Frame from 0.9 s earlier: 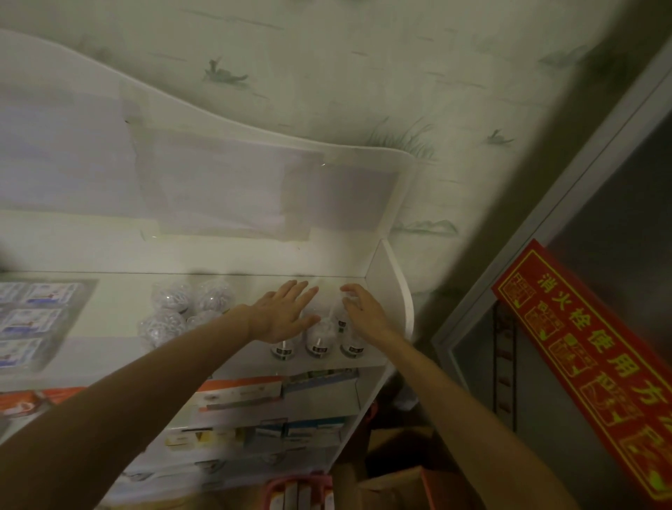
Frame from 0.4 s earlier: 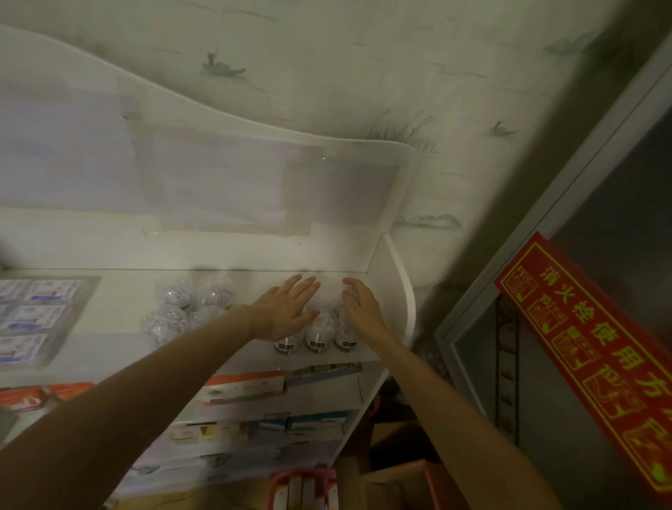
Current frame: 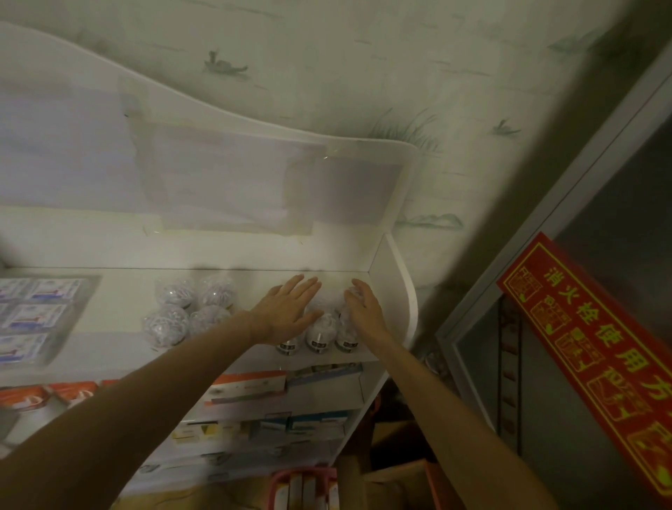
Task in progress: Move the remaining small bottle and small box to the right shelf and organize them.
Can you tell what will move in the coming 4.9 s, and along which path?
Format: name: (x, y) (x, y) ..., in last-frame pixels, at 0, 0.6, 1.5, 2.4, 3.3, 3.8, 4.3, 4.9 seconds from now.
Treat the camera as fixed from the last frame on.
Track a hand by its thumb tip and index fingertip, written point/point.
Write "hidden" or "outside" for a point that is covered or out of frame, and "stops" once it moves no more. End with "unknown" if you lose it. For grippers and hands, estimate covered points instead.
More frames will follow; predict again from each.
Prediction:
left hand: (321, 309)/(318, 280) (321, 310)/(317, 282) (314, 310)/(312, 278) (318, 321)/(315, 286) (306, 323)/(304, 280) (310, 324)/(304, 284) (301, 315)/(295, 280) (322, 308)/(314, 275)
right hand: (349, 290)/(353, 279) (356, 287)/(351, 286) (334, 297)/(338, 275) (342, 298)/(341, 284) (339, 303)/(339, 284) (341, 299)/(343, 282) (357, 305)/(354, 286) (340, 292)/(338, 276)

